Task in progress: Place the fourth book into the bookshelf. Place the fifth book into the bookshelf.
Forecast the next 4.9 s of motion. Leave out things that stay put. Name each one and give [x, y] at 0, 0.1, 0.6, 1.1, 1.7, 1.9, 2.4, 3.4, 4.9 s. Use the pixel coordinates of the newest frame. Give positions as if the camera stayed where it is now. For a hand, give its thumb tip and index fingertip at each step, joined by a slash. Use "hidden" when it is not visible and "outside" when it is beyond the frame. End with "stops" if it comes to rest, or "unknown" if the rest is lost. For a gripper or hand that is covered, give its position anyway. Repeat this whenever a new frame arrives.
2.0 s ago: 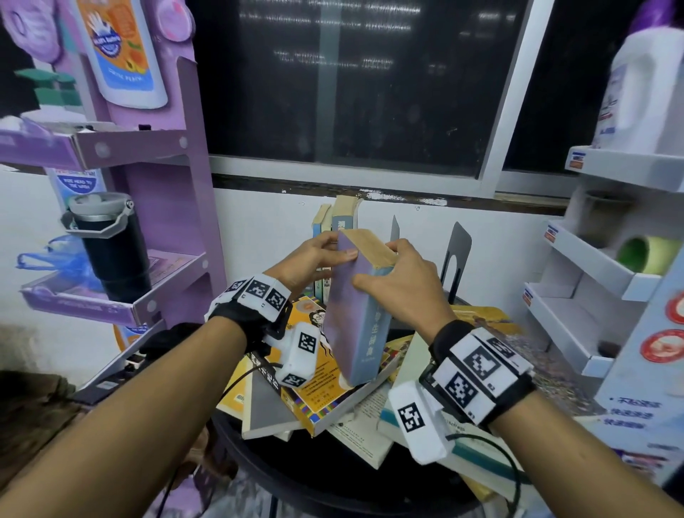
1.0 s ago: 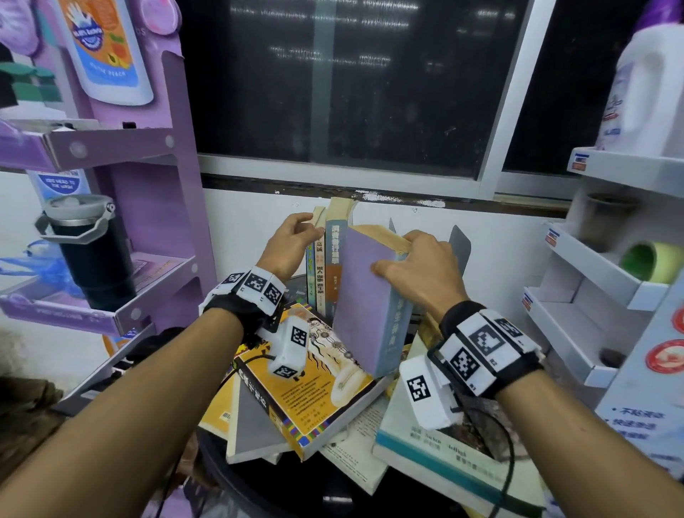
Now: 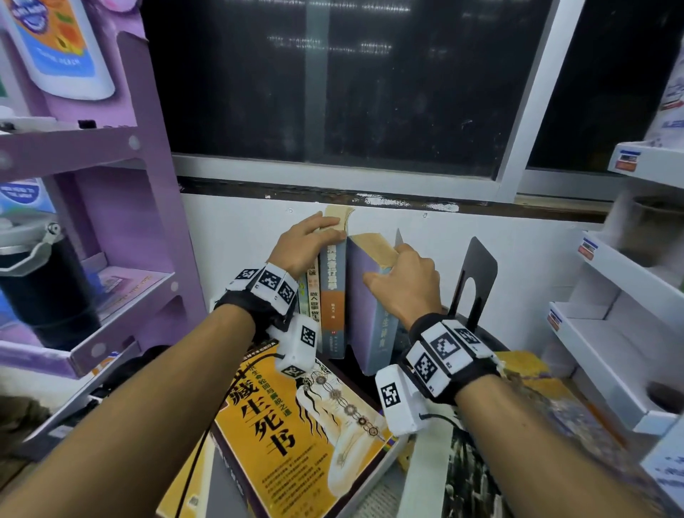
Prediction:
thick lavender book with blue spine: [372, 310] [368, 307] [353, 312] [351, 312] [347, 302] [348, 301] [351, 313] [456, 373] [456, 373]
thick book with yellow and gray painted cover: [577, 417] [577, 417] [577, 417] [577, 417] [577, 417] [577, 417] [577, 417] outside [666, 473]
left hand: [342, 232]/[342, 216] [342, 231]/[342, 218] [343, 228]/[341, 218] [341, 228]/[341, 218] [340, 228]/[340, 219] [341, 229]/[340, 219] [344, 225]/[348, 220] [492, 370]/[468, 375] [501, 311]/[471, 255]
right hand: [369, 273]/[388, 263] [366, 274]/[384, 262] [335, 284]/[367, 273] [332, 311]/[363, 276] [332, 298]/[363, 268] [330, 298]/[364, 265] [346, 289]/[379, 255] [521, 383]/[560, 365] [531, 356]/[569, 303]

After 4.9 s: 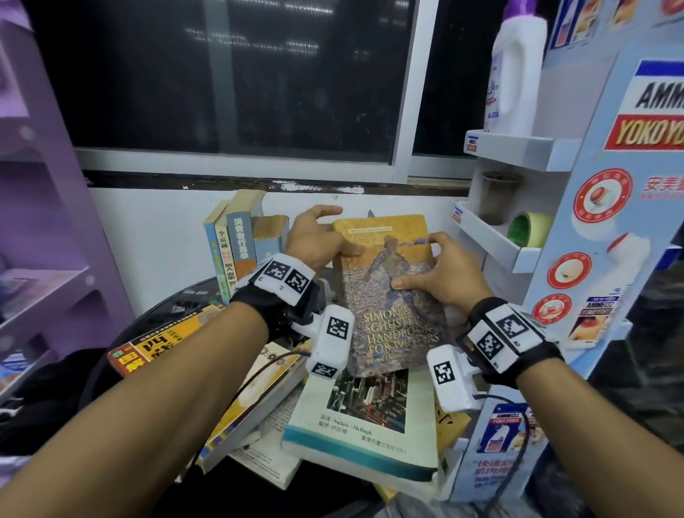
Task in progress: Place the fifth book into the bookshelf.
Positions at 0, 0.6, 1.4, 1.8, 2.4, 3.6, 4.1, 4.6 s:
thick book with yellow and gray painted cover: [390, 294] [373, 293] [366, 295] [384, 291] [387, 283] [289, 247] [279, 227] [279, 230]
left hand: [366, 252]/[345, 214] [370, 241]/[359, 230] [358, 222]/[366, 215] [378, 226]/[379, 207] [373, 221]/[383, 224] [268, 199]/[257, 185] [274, 224]/[254, 195] [272, 230]/[254, 195]
right hand: [389, 282]/[417, 244] [387, 285]/[422, 237] [364, 285]/[394, 219] [364, 274]/[396, 219] [396, 288]/[393, 231] [318, 227]/[333, 208] [304, 214]/[321, 195] [295, 205]/[319, 189]

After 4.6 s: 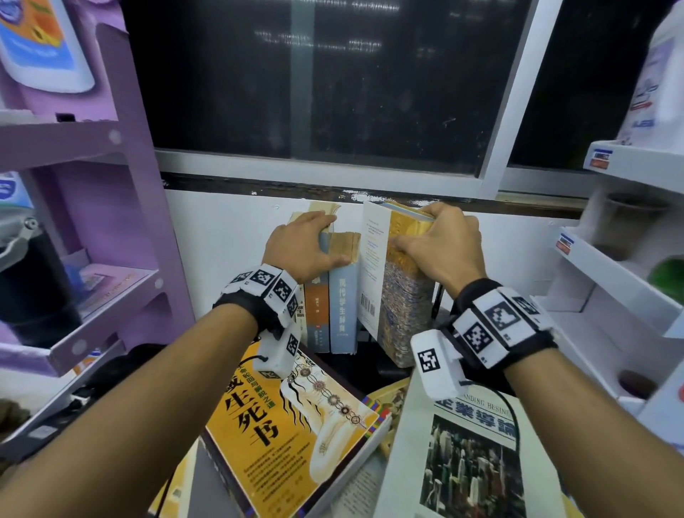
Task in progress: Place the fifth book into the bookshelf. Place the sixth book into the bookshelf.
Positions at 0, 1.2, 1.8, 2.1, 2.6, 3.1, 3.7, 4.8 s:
thick book with yellow and gray painted cover: [395, 286] [365, 301] [363, 282] [358, 282] [359, 287] [358, 289] [361, 299] [331, 337]
orange book with black Chinese title: [289, 433] [289, 433] [289, 433] [289, 433] [289, 433] [289, 433] [289, 433] [269, 419]
left hand: [352, 255]/[333, 213] [351, 255]/[332, 213] [350, 255]/[331, 213] [350, 255]/[331, 213] [350, 254]/[331, 212] [349, 258]/[332, 212] [337, 265]/[326, 220] [234, 382]/[216, 381]
right hand: [386, 232]/[413, 213] [353, 291]/[379, 247] [364, 255]/[383, 224] [357, 258]/[381, 225] [348, 278]/[379, 229] [350, 282]/[375, 239] [354, 286]/[379, 240] [274, 383]/[314, 363]

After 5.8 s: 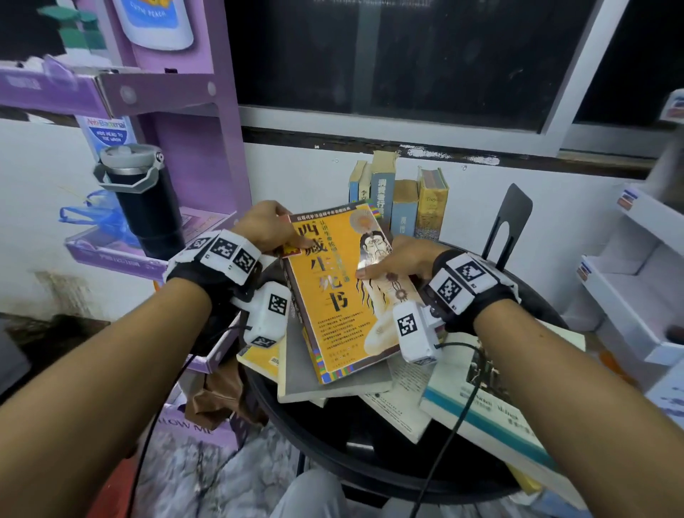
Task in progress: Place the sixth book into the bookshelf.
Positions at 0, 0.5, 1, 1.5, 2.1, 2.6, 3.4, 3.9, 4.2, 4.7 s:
orange book with black Chinese title: [344, 290] [333, 248] [336, 248] [325, 253] [336, 263] [364, 260] [388, 251] [482, 247] [521, 234] [498, 210]
left hand: [316, 244]/[294, 223] [307, 203]/[285, 158] [316, 203]/[304, 177] [272, 176]/[307, 184] [332, 182]/[339, 164] [348, 179]/[348, 168] [375, 170]/[379, 165] [427, 153]/[424, 142] [454, 158]/[447, 146] [461, 182]/[444, 164]
right hand: [345, 277]/[375, 269] [336, 238]/[373, 221] [353, 207]/[404, 165] [343, 203]/[370, 161] [304, 233]/[339, 173] [358, 217]/[367, 182] [399, 193]/[407, 178] [494, 169]/[508, 160] [538, 159]/[557, 151] [516, 147]/[529, 143]

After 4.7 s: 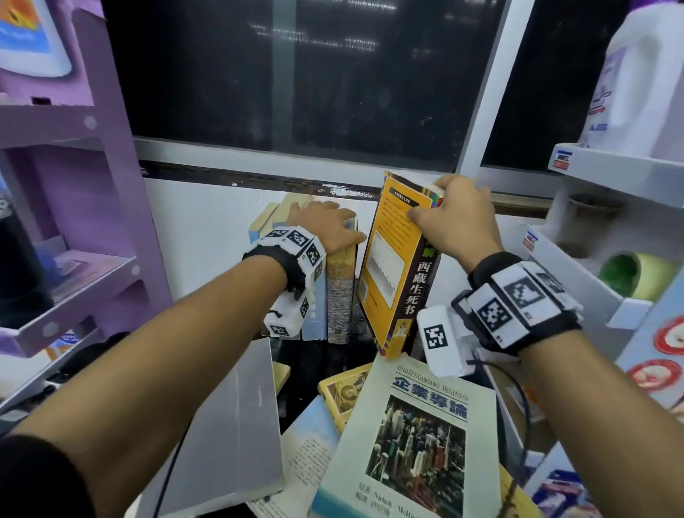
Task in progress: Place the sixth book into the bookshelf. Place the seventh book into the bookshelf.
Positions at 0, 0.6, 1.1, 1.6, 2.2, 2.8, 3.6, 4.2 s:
orange book with black Chinese title: [398, 265] [375, 268] [370, 264] [363, 270] [361, 271] [358, 270] [360, 271] [363, 273]
left hand: [367, 231]/[354, 210] [358, 234]/[353, 218] [354, 236]/[352, 218] [354, 236]/[352, 219] [354, 236]/[353, 217] [355, 237]/[351, 218] [347, 240]/[346, 226] [368, 304]/[362, 288]
right hand: [410, 201]/[423, 197] [375, 219]/[387, 213] [374, 219]/[386, 213] [356, 235]/[372, 219] [351, 290]/[364, 235] [348, 289]/[357, 233] [352, 279]/[369, 238] [401, 338]/[417, 316]

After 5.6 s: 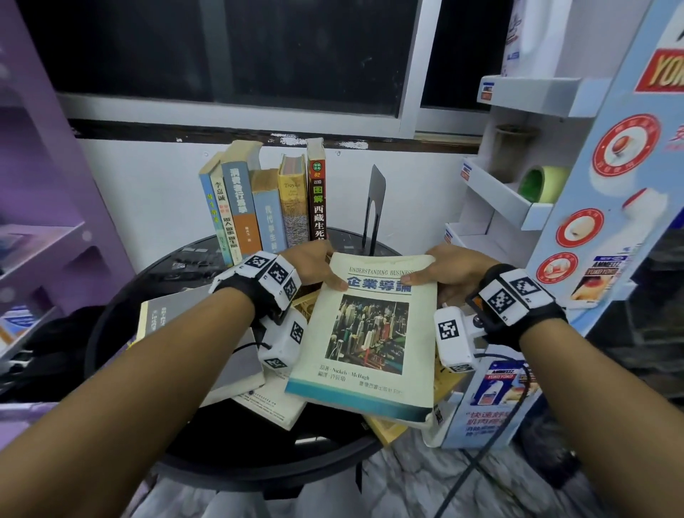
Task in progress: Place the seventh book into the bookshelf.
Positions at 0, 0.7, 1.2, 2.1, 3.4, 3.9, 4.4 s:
pale green textbook with city photo: [369, 333] [367, 248] [365, 250] [341, 260] [369, 255] [370, 233] [351, 200]
left hand: [348, 287]/[338, 262] [328, 209]/[331, 168] [348, 206]/[352, 183] [327, 185]/[340, 176] [356, 174]/[349, 165] [319, 147]/[308, 124] [323, 166]/[317, 146]
right hand: [403, 283]/[413, 285] [395, 198]/[411, 175] [397, 196]/[438, 164] [322, 231]/[348, 166] [378, 201]/[388, 182] [379, 181]/[390, 163] [353, 159]/[366, 141]

